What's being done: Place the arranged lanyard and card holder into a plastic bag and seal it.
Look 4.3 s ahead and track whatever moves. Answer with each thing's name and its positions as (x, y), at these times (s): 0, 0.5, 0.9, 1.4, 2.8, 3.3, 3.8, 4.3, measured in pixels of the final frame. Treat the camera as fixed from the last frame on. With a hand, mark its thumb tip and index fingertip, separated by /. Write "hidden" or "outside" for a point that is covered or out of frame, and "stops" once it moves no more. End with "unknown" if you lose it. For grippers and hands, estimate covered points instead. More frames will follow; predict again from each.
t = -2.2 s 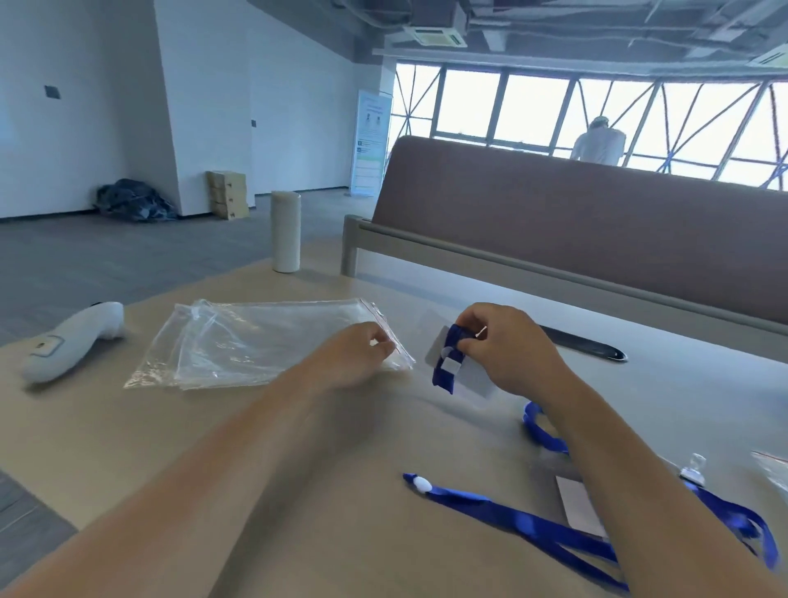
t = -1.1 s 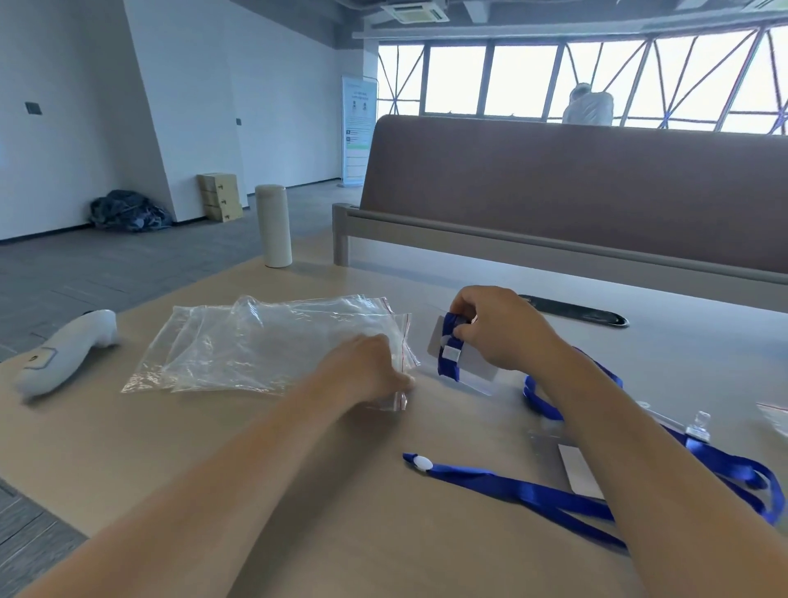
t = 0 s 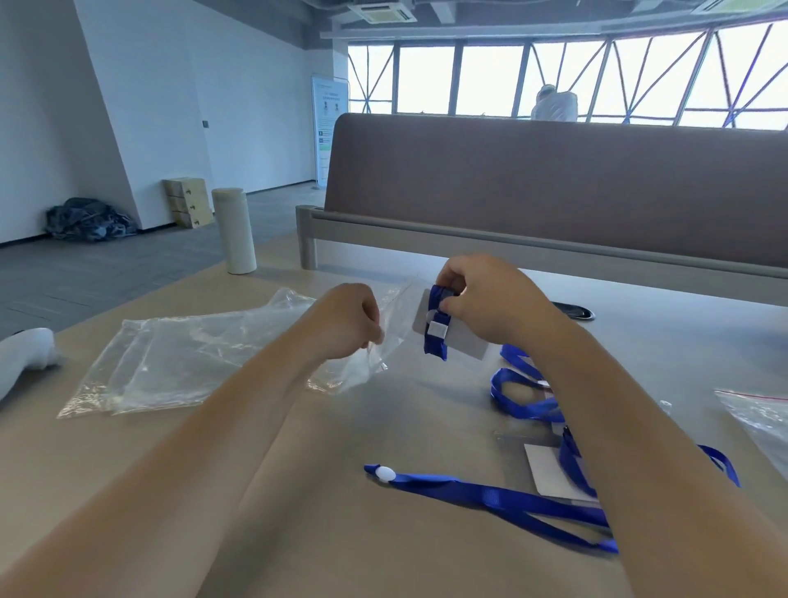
card holder wrapped in blue lanyard: (448, 327) (458, 311) (453, 319) (438, 349) (397, 347) (390, 343) stops
clear zip bag: (295, 335) (314, 330) (320, 330) (344, 334) (324, 333) stops
left hand: (380, 337)/(372, 329) (378, 333)/(371, 335) (379, 343)/(376, 345) (380, 308)/(382, 321) (385, 307)/(388, 322) (374, 299)/(377, 312) (379, 287)/(389, 294) (377, 287)/(377, 308)
right hand: (449, 298)/(436, 288) (458, 276)/(448, 269) (450, 284)/(438, 276) (425, 320)/(415, 311) (395, 308)/(407, 313) (411, 325)/(413, 330) (415, 318)/(406, 322) (410, 307)/(416, 270)

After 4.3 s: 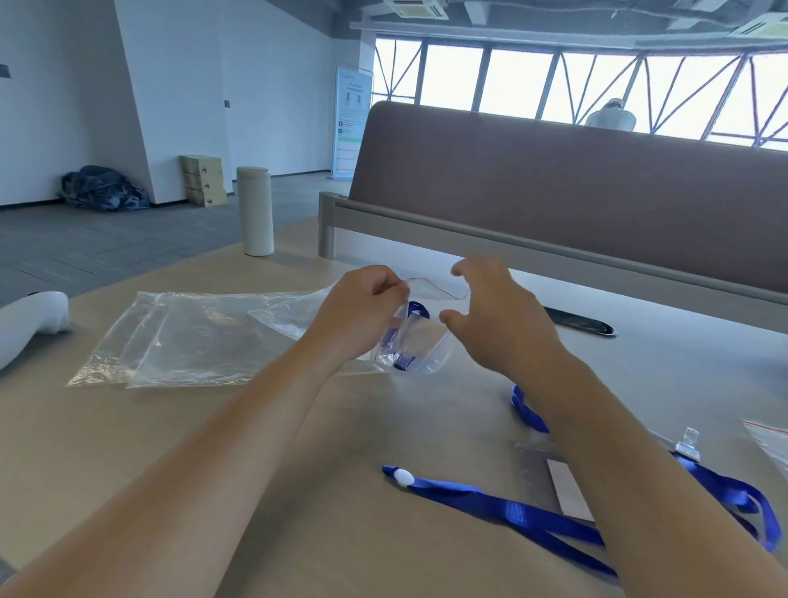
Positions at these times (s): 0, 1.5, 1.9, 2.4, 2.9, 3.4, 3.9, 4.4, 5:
card holder wrapped in blue lanyard: (414, 339) (442, 334) (443, 335) (442, 337) (438, 344) (443, 338) (431, 342) (430, 344) (438, 343)
clear zip bag: (347, 323) (430, 323) (431, 323) (428, 325) (422, 334) (426, 324) (420, 336) (419, 335) (440, 331)
left hand: (408, 281)/(405, 303) (404, 302)/(400, 313) (408, 289)/(402, 298) (407, 289)/(410, 299) (419, 301)/(417, 308) (401, 285)/(396, 294) (416, 309)/(417, 316) (416, 307)/(411, 297) (407, 298)/(400, 306)
right hand: (439, 305)/(449, 268) (512, 312)/(501, 308) (466, 305)/(464, 299) (444, 302)/(439, 300) (430, 306)/(426, 309) (455, 298)/(451, 306) (437, 312)/(432, 317) (446, 317)/(444, 323) (492, 314)/(493, 327)

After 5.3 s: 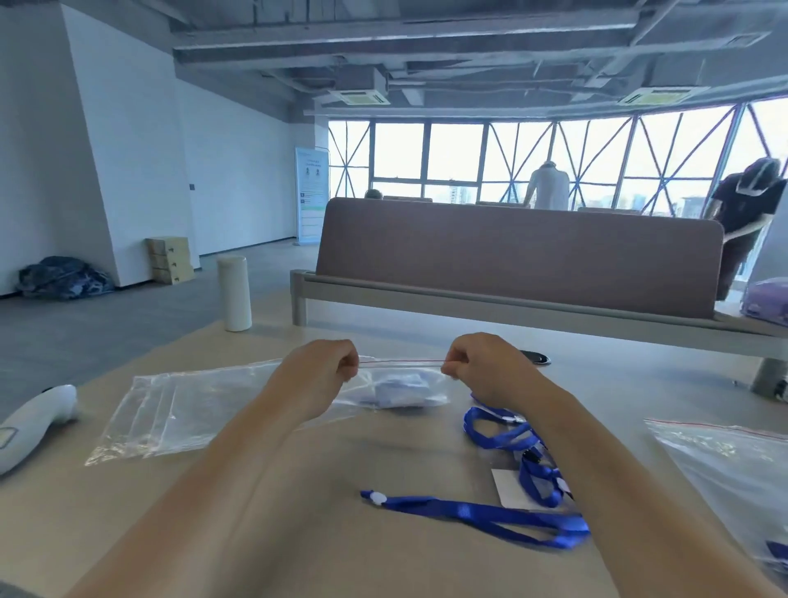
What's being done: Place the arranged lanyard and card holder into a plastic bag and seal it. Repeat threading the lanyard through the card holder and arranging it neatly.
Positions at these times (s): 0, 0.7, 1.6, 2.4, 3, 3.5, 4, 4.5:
card holder wrapped in blue lanyard: (403, 391) (408, 401) (596, 455) outside outside outside outside outside
clear zip bag: (396, 382) (390, 373) (573, 343) outside outside outside outside outside
left hand: (346, 366)/(351, 371) (330, 342)/(339, 345) (459, 199)/(467, 207) outside (712, 369)/(716, 379) (687, 413)/(664, 400) (689, 394)/(676, 388) (534, 404)/(536, 410)
right hand: (444, 360)/(450, 370) (460, 334)/(452, 342) (689, 191)/(682, 203) outside outside outside (705, 401)/(702, 393) (558, 425)/(554, 425)

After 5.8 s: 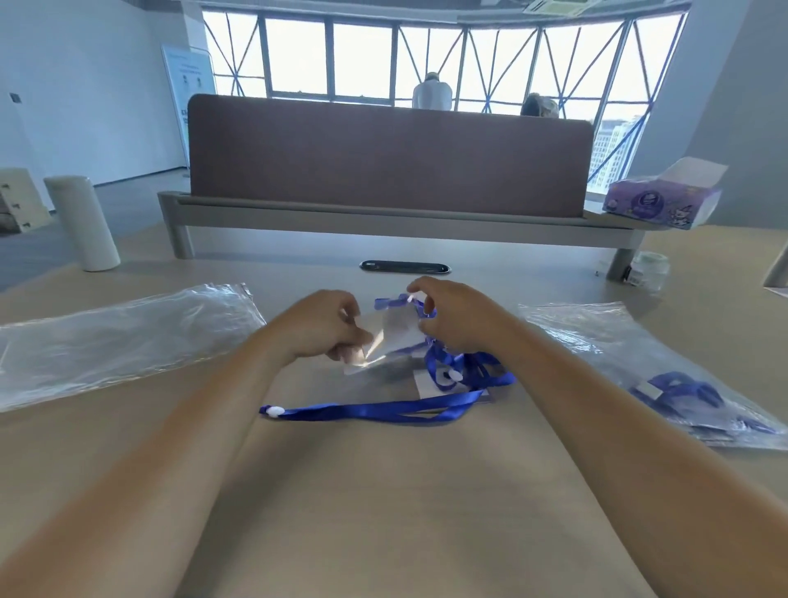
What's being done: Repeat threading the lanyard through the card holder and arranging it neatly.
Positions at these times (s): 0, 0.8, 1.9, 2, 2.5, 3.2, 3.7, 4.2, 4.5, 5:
blue lanyard with white slider: (376, 411) (361, 409) (340, 289) (334, 290) (333, 292) (337, 261) (294, 287) (287, 300) (306, 300) (315, 304)
clear card holder with white card: (387, 337) (338, 277) (330, 314) (332, 318) (338, 330) (323, 311) (280, 252) (276, 264) (303, 297) (330, 323)
left hand: (367, 336)/(355, 325) (318, 292)/(319, 276) (302, 282)/(309, 282) (307, 282)/(314, 286) (328, 284)/(321, 291) (298, 283)/(299, 282) (248, 247)/(246, 245) (248, 245)/(256, 248) (286, 274)/(288, 277) (305, 288)/(306, 285)
right hand: (422, 320)/(409, 290) (336, 412)/(338, 406) (333, 283)/(342, 284) (329, 283)/(338, 284) (328, 280)/(339, 281) (342, 267)/(336, 263) (294, 301)/(295, 318) (309, 302)/(310, 310) (319, 275)/(320, 278) (331, 259)/(333, 263)

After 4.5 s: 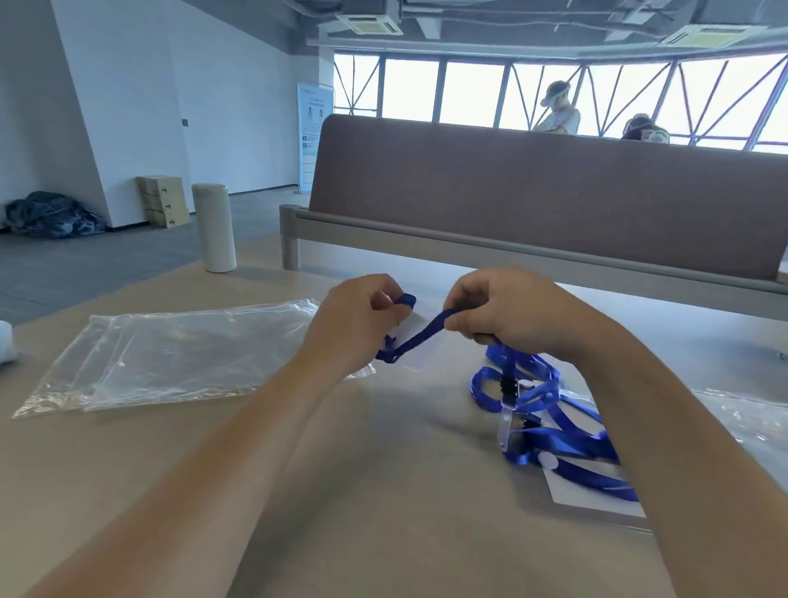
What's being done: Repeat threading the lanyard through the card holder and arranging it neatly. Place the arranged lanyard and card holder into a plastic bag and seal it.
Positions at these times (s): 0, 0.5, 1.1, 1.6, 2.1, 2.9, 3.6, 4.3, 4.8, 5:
blue lanyard with white slider: (416, 338) (430, 347) (392, 292) (386, 308) (408, 349) (386, 288) (405, 328) (419, 359) stops
clear card holder with white card: (416, 335) (452, 378) (414, 278) (406, 301) (431, 357) (406, 278) (424, 340) (445, 373) stops
left hand: (402, 306)/(404, 310) (427, 329)/(430, 327) (374, 271)/(373, 265) (378, 274)/(385, 275) (412, 309)/(409, 311) (369, 254)/(371, 253) (401, 299)/(401, 297) (428, 342)/(424, 319) (421, 324)/(409, 303) (373, 315)/(363, 318)
right hand: (445, 316)/(445, 319) (462, 298)/(463, 304) (424, 341)/(411, 341) (423, 329)/(431, 326) (444, 315)/(433, 316) (393, 354)/(397, 350) (430, 319)/(417, 318) (430, 326)/(437, 315) (433, 321)/(435, 318) (431, 325)/(433, 324)

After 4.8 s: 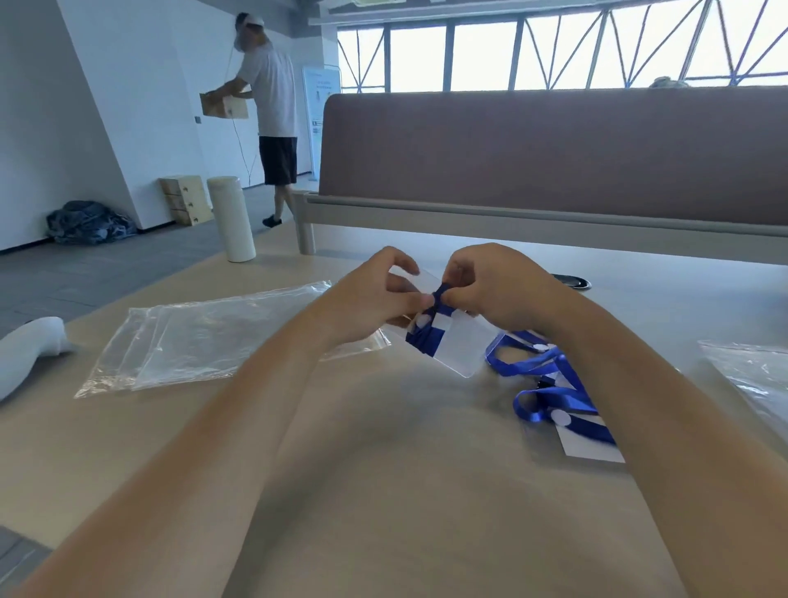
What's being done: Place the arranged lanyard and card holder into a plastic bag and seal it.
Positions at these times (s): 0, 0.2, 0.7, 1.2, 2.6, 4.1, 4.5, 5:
blue lanyard with white slider: (431, 324) (427, 325) (415, 322) (425, 327) (411, 310) (391, 319) (392, 303) (389, 311)
clear card holder with white card: (458, 339) (454, 341) (442, 335) (451, 337) (435, 326) (406, 340) (409, 323) (400, 323)
clear zip bag: (246, 334) (246, 334) (262, 341) (267, 338) (296, 314) (291, 314) (288, 318) (298, 313)
left hand: (428, 294)/(416, 274) (383, 289)/(374, 293) (364, 332)/(356, 328) (373, 348)/(358, 357) (384, 292)/(387, 299) (379, 288)/(384, 299) (376, 298)/(375, 308) (377, 273)/(388, 285)
right hand: (440, 290)/(442, 288) (439, 295)/(441, 294) (421, 293)/(422, 293) (429, 298)/(428, 297) (416, 272)/(425, 281) (418, 309)/(398, 313) (426, 293)/(408, 295) (404, 281)/(404, 270)

